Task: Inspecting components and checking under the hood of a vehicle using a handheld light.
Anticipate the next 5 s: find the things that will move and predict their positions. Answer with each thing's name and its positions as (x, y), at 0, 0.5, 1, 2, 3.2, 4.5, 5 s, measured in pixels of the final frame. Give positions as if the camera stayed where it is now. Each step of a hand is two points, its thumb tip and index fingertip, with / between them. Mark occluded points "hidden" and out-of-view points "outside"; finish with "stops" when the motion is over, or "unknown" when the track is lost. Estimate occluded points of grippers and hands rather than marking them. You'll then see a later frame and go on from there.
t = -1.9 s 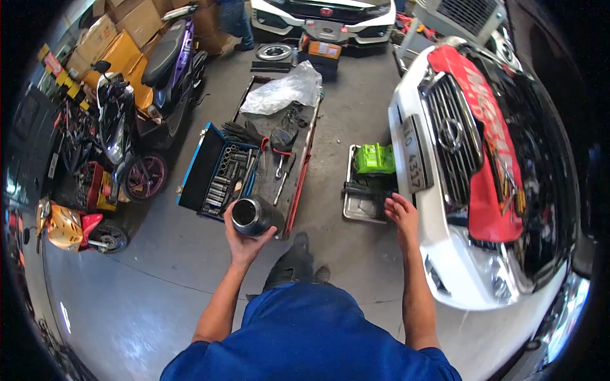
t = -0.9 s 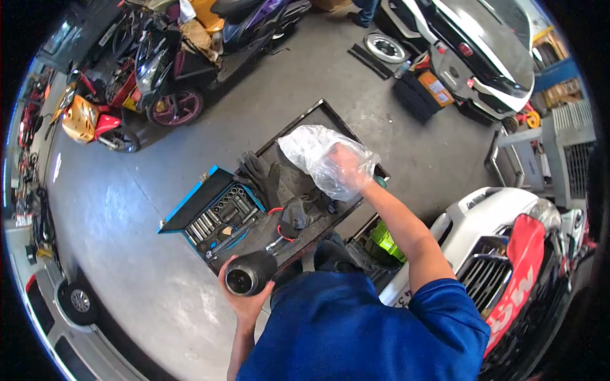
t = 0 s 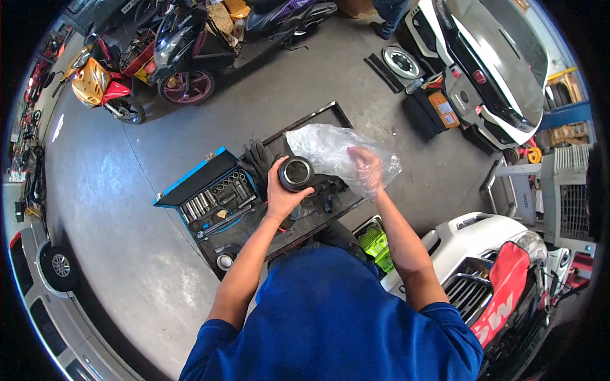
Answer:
clear plastic bag: (343, 157) (337, 154) (341, 149) (351, 158) (337, 130) (333, 139) (337, 149)
left hand: (311, 190)/(283, 159) (305, 196)/(265, 162) (370, 188)/(362, 177) (336, 139)/(347, 136) (308, 110)/(308, 99) (312, 137)/(328, 102) (321, 143)/(336, 114)
right hand: (353, 157)/(349, 150) (324, 157)/(319, 153) (333, 162)/(329, 153) (325, 170)/(319, 159) (299, 182)/(290, 174) (318, 153)/(311, 141) (325, 172)/(322, 171)

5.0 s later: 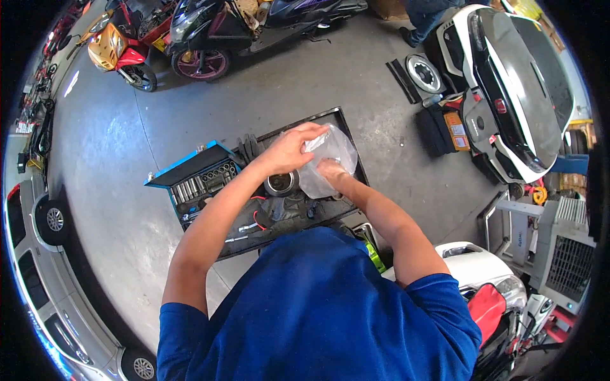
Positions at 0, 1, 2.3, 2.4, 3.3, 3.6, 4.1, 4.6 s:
clear plastic bag: (328, 160) (323, 143) (319, 160) (323, 162) (325, 154) stops
left hand: (310, 154)/(331, 127) (299, 125)/(300, 100) (294, 157)/(313, 125) (298, 164)/(319, 130) (309, 136)/(319, 108) stops
right hand: (318, 176)/(316, 173) (287, 163)/(283, 150) (329, 166)/(326, 162) (326, 164)/(319, 158) (322, 154)/(321, 150) (329, 145)/(330, 141) (330, 139)/(323, 134) (324, 151)/(323, 152)

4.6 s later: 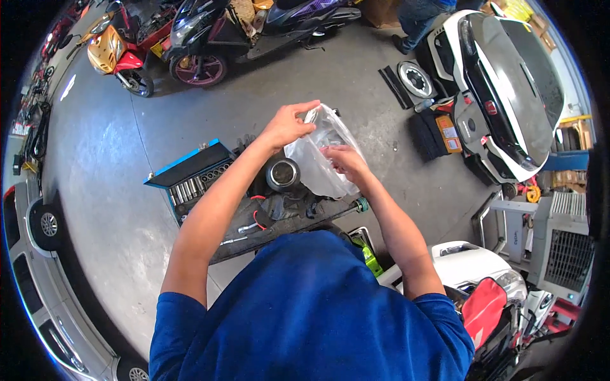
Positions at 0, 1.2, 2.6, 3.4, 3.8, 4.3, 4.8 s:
black metal flask: (283, 174) (283, 174) (283, 174) (283, 174) (287, 170) (209, 321) (179, 344)
clear plastic bag: (323, 152) (326, 145) (319, 117) (344, 142) (348, 154) stops
steel-topped flask cap: (205, 250) (205, 250) (205, 250) (205, 250) (205, 250) (205, 250) (180, 270)
left hand: (312, 130)/(319, 105) (301, 125)/(309, 104) (301, 83)/(309, 69) (278, 176)/(244, 123) (306, 178)/(273, 155) (240, 315)/(189, 308) (197, 339)/(168, 332)
right hand: (324, 150)/(322, 152) (249, 181)/(250, 169) (361, 122)/(356, 119) (392, 149)/(399, 118) (345, 211)/(340, 205) (231, 243)/(223, 240) (186, 271)/(174, 259)

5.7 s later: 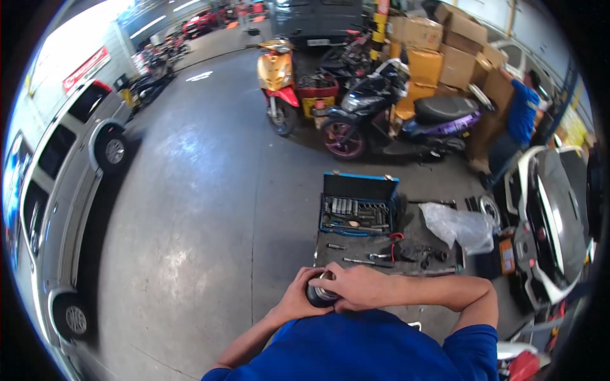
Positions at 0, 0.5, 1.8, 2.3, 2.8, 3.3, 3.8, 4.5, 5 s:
black metal flask: (320, 291) (282, 297) (275, 310) (251, 302) (318, 324) (380, 291) hidden hidden hidden
steel-topped flask cap: (326, 284) (284, 295) (279, 313) (258, 315) (322, 329) (385, 306) hidden hidden hidden
left hand: (332, 308)/(323, 270) (283, 315)/(296, 283) (267, 323)/(295, 305) (261, 318)/(287, 304) (302, 333)/(339, 301) (254, 302)/(256, 290) (232, 334)/(233, 328) (240, 306)/(243, 302) (211, 271)/(214, 269)
right hand: (332, 307)/(326, 285) (279, 309)/(300, 286) (262, 334)/(268, 324) (244, 322)/(252, 314) (304, 322)/(331, 318) (381, 297)/(388, 305) (359, 270)/(367, 265) (350, 269)/(358, 265) outside

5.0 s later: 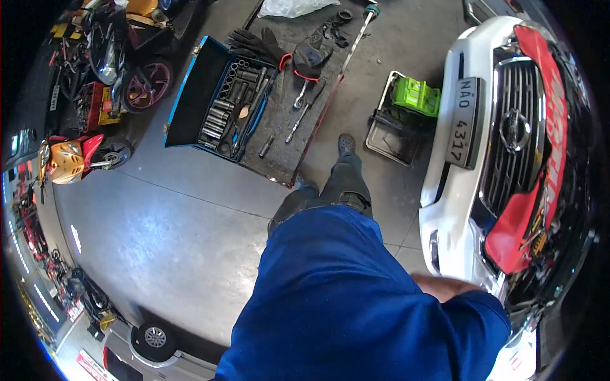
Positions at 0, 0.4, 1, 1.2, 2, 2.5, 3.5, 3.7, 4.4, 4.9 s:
black work glove with red cuff: (310, 59) (310, 59) (310, 59) (310, 59) (303, 58) (318, 152) (395, 235) (404, 239) (448, 249) (445, 267)
left hand: (266, 281)/(264, 274) (266, 283)/(264, 277) (273, 274)/(271, 270) (271, 269)/(271, 264) (270, 154)/(272, 147) (305, 150)/(302, 145) (396, 238)/(398, 236) (407, 257)/(409, 258) (426, 267)/(432, 263) (421, 289)/(419, 280)
right hand: (410, 261)/(415, 259) (391, 258)/(387, 261) (395, 256)/(391, 256) (392, 249)/(385, 251) (301, 57)/(297, 53) (332, 160)/(337, 155) (390, 239)/(388, 237) (391, 233)/(391, 228) (447, 250)/(451, 238) (447, 262)/(457, 250)

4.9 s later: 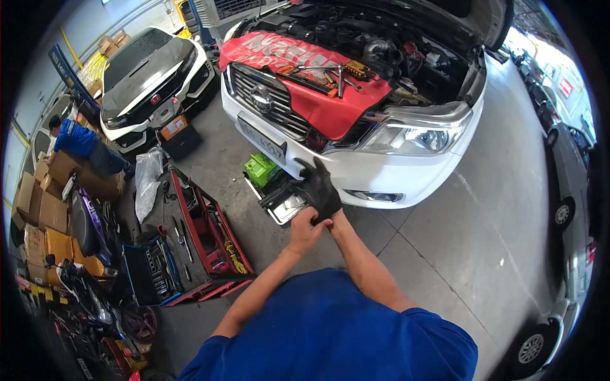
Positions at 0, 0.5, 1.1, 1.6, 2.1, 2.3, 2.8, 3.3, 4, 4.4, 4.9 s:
black work glove with red cuff: (318, 190) (316, 190) (317, 186) (324, 174) (326, 166) (327, 169) (325, 139) (348, 128) (276, 183) (295, 186) (289, 190)
left hand: (329, 220)/(314, 220) (281, 176)/(276, 173) (321, 214)/(312, 202) (320, 195)/(319, 193) (324, 189)/(328, 180) (332, 189)/(339, 178) (316, 174)/(309, 158) (333, 197)/(334, 186) (298, 217)/(290, 213) (294, 208)/(296, 200) (306, 203)/(302, 202)
right hand: (299, 187)/(294, 175) (320, 159)/(286, 163) (321, 166)/(301, 155) (323, 152)/(306, 142) (327, 150)/(311, 138) (332, 147)/(316, 133) (365, 119)/(337, 91) (384, 115)/(335, 75) (251, 182)/(257, 163) (272, 180)/(280, 174) (278, 196)/(282, 185)

